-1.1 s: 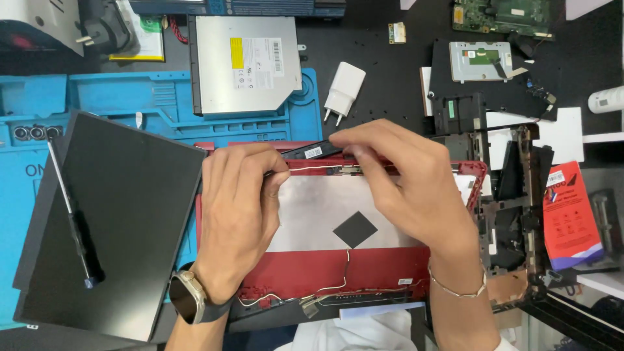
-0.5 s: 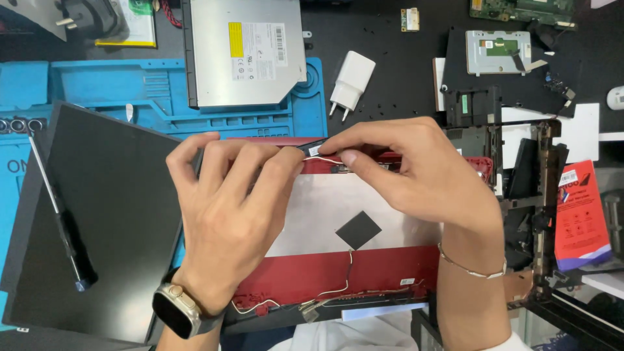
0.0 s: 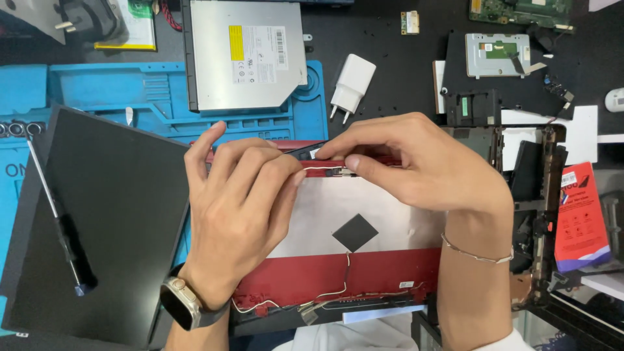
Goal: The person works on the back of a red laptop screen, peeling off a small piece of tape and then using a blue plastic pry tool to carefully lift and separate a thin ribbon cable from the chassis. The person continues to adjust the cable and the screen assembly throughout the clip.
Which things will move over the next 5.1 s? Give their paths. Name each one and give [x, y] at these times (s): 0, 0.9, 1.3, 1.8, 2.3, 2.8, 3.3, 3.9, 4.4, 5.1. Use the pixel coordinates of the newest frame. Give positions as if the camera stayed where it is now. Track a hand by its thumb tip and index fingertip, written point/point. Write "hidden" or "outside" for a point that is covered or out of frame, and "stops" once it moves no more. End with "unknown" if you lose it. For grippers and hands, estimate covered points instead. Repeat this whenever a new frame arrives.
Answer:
thin white cable: [320, 168] [318, 167] [313, 167] [310, 167] [304, 167] [299, 167] stops
left hand: [297, 174]/[295, 166] [288, 182]/[301, 164] [280, 184]/[297, 167] [280, 190]/[295, 171] [284, 180]/[285, 166] [276, 176]/[276, 164] [278, 173]/[272, 162] [276, 168]/[273, 159] [279, 165]/[273, 153] [264, 176]/[274, 163]
right hand: [352, 161]/[327, 153] [336, 167]/[326, 159] [329, 168]/[325, 157] [327, 167]/[326, 159] [321, 167]/[327, 160] [321, 166]/[326, 161] [312, 170]/[328, 160] [322, 162]/[324, 159] [319, 171]/[322, 165] [318, 166]/[319, 164]

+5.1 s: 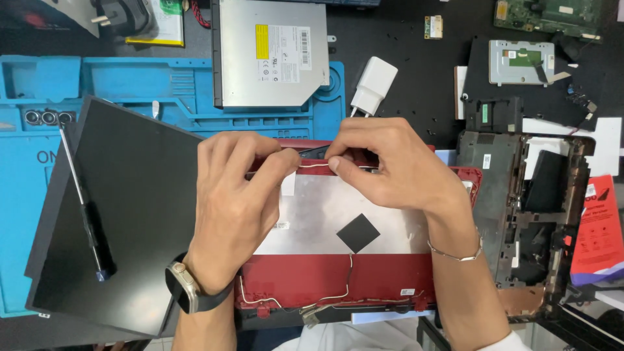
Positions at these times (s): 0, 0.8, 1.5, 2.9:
left hand: [282, 170]/[293, 158] [289, 170]/[301, 157] [285, 187]/[304, 166] [295, 173]/[294, 159]
right hand: [334, 163]/[335, 161] [330, 172]/[338, 165] [329, 168]/[340, 163] [323, 167]/[348, 163]

